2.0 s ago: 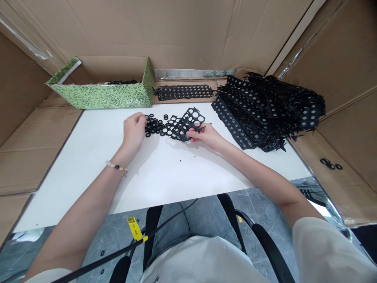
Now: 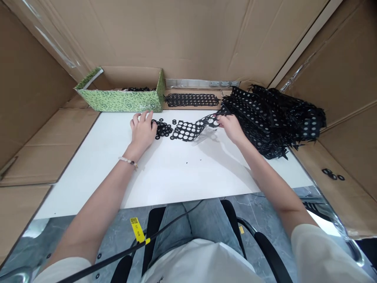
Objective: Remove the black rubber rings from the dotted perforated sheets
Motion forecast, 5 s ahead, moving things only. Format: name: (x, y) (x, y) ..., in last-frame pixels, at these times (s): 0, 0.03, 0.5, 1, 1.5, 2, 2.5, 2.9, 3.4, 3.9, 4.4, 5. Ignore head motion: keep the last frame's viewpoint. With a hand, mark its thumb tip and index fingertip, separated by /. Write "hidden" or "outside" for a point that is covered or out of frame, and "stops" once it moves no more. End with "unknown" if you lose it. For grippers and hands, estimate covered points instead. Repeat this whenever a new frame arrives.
black open-hole rubber lattice sheet: (195, 128) (197, 128) (212, 79) (199, 92) (188, 102) (189, 104) (190, 103) (191, 103) (188, 103) stops
pile of black rubber rings: (160, 129) (161, 129) (151, 129) (151, 130) (156, 130) stops
left hand: (155, 122)/(154, 113) (155, 122)/(154, 112) (177, 137)/(181, 128) (172, 133)/(172, 123) (143, 117)/(142, 111) (139, 118)/(139, 118) (142, 121)/(140, 119) (143, 121)/(141, 119) (145, 121)/(143, 119) (148, 122)/(145, 120) stops
right hand: (216, 117)/(221, 122) (219, 113)/(223, 119) (231, 47)/(226, 65) unknown

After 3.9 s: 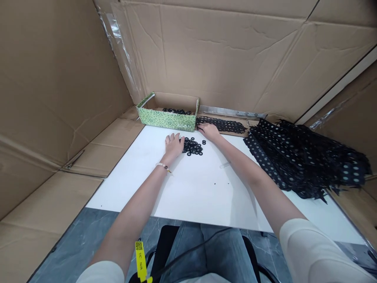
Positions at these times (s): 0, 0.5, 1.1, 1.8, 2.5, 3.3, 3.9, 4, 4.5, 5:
pile of black rubber rings: (190, 146) (190, 146) (190, 146) (182, 141) (187, 140) stops
left hand: (183, 137)/(179, 134) (184, 138)/(180, 134) (184, 138)/(181, 135) (181, 131)/(182, 133) (185, 132)/(183, 128) (184, 132)/(182, 129) (184, 133)/(182, 129) (184, 133)/(182, 129) (184, 133)/(182, 129) (202, 133)/(206, 138)

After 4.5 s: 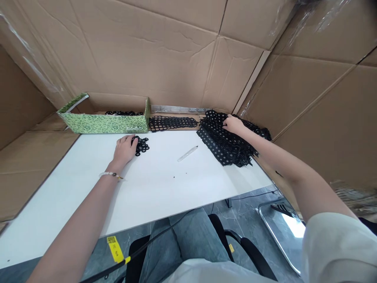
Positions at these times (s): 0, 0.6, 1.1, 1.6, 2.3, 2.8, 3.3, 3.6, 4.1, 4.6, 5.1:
black dotted perforated sheet: hidden (205, 126) (175, 156) (53, 167) (34, 198) stops
black dotted perforated sheet: hidden hidden (191, 149) (190, 147) (164, 180) (164, 180) (164, 183) (148, 172) (157, 183) (151, 179) (148, 180)
white pen-shaped tool: (188, 153) (188, 153) (188, 153) (188, 153) (188, 153) (188, 153) (189, 155) (191, 148) (211, 141) (209, 141) (202, 152)
left hand: (135, 139)/(135, 136) (153, 136)/(159, 141) (156, 139)/(150, 139) (23, 156)/(25, 150) (132, 170)/(132, 153) (163, 155)/(165, 148) (173, 174)/(171, 170) (158, 160)/(158, 160) (170, 193)/(170, 182) (162, 179)/(166, 168) (179, 168)/(180, 166)
right hand: (222, 128)/(223, 127) (207, 106)/(207, 113) (183, 154)/(180, 156) (195, 147)/(179, 128) (207, 149)/(205, 141) (228, 125)/(224, 130) (198, 149)/(192, 149) (198, 146)/(194, 145) (202, 143)/(204, 143) (200, 142)/(197, 149) (188, 157)/(184, 157)

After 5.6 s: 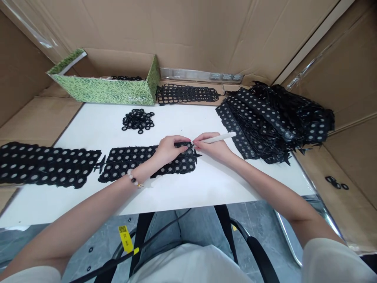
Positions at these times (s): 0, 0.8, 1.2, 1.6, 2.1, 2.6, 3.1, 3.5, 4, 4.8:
left hand: (187, 148)/(190, 143) (188, 146)/(185, 129) (186, 144)/(187, 131) (191, 154)/(191, 136) (189, 150)/(188, 133) (189, 150)/(186, 132) (188, 149)/(187, 140) (188, 156)/(191, 143) (189, 155)/(190, 139) (188, 149)/(188, 135)

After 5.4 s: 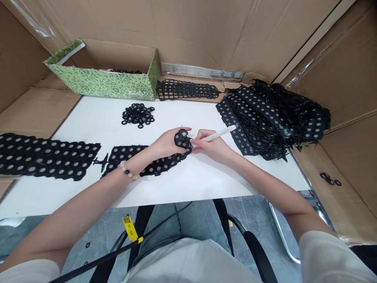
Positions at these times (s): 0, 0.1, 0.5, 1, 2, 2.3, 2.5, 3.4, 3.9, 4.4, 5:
black dotted perforated sheet: (149, 159) (149, 159) (149, 159) (149, 159) (151, 159) (156, 157) (155, 157) (154, 163) (154, 163) (154, 163) (157, 161)
white pen-shaped tool: (214, 135) (214, 136) (214, 136) (214, 135) (213, 137) (220, 131) (223, 128) (216, 136) (209, 145) (210, 143) (217, 133)
left hand: (188, 151)/(191, 130) (189, 151)/(190, 131) (189, 150)/(191, 133) (189, 149)/(190, 133) (190, 147)/(189, 129) (185, 138)/(179, 138) (182, 137)/(179, 136) (188, 150)/(186, 144) (189, 148)/(187, 139) stops
right hand: (190, 141)/(198, 145) (190, 142)/(198, 145) (189, 142)/(198, 145) (190, 140)/(198, 144) (191, 138)/(197, 142) (195, 134)/(202, 138) (197, 131)/(205, 135) (191, 140)/(199, 145) (190, 142)/(197, 147) (191, 141)/(197, 145) (193, 135)/(200, 140)

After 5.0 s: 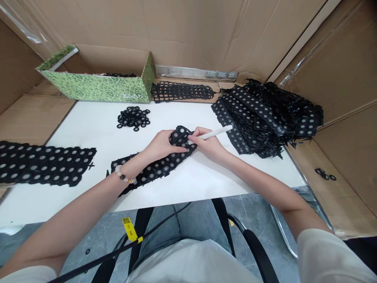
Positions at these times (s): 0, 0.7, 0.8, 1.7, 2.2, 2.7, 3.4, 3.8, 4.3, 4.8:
white pen-shaped tool: (212, 134) (206, 143) (206, 142) (216, 135) (212, 141) (208, 146) (214, 135) (213, 139) (210, 139) (218, 132)
left hand: (187, 149)/(184, 140) (185, 146)/(182, 139) (186, 147)/(183, 139) (186, 144)/(181, 147) (186, 142)/(183, 146) (186, 143)/(185, 146) (186, 143)/(183, 143) (185, 143)/(186, 135) (185, 144)/(185, 132) (185, 139)/(183, 140)

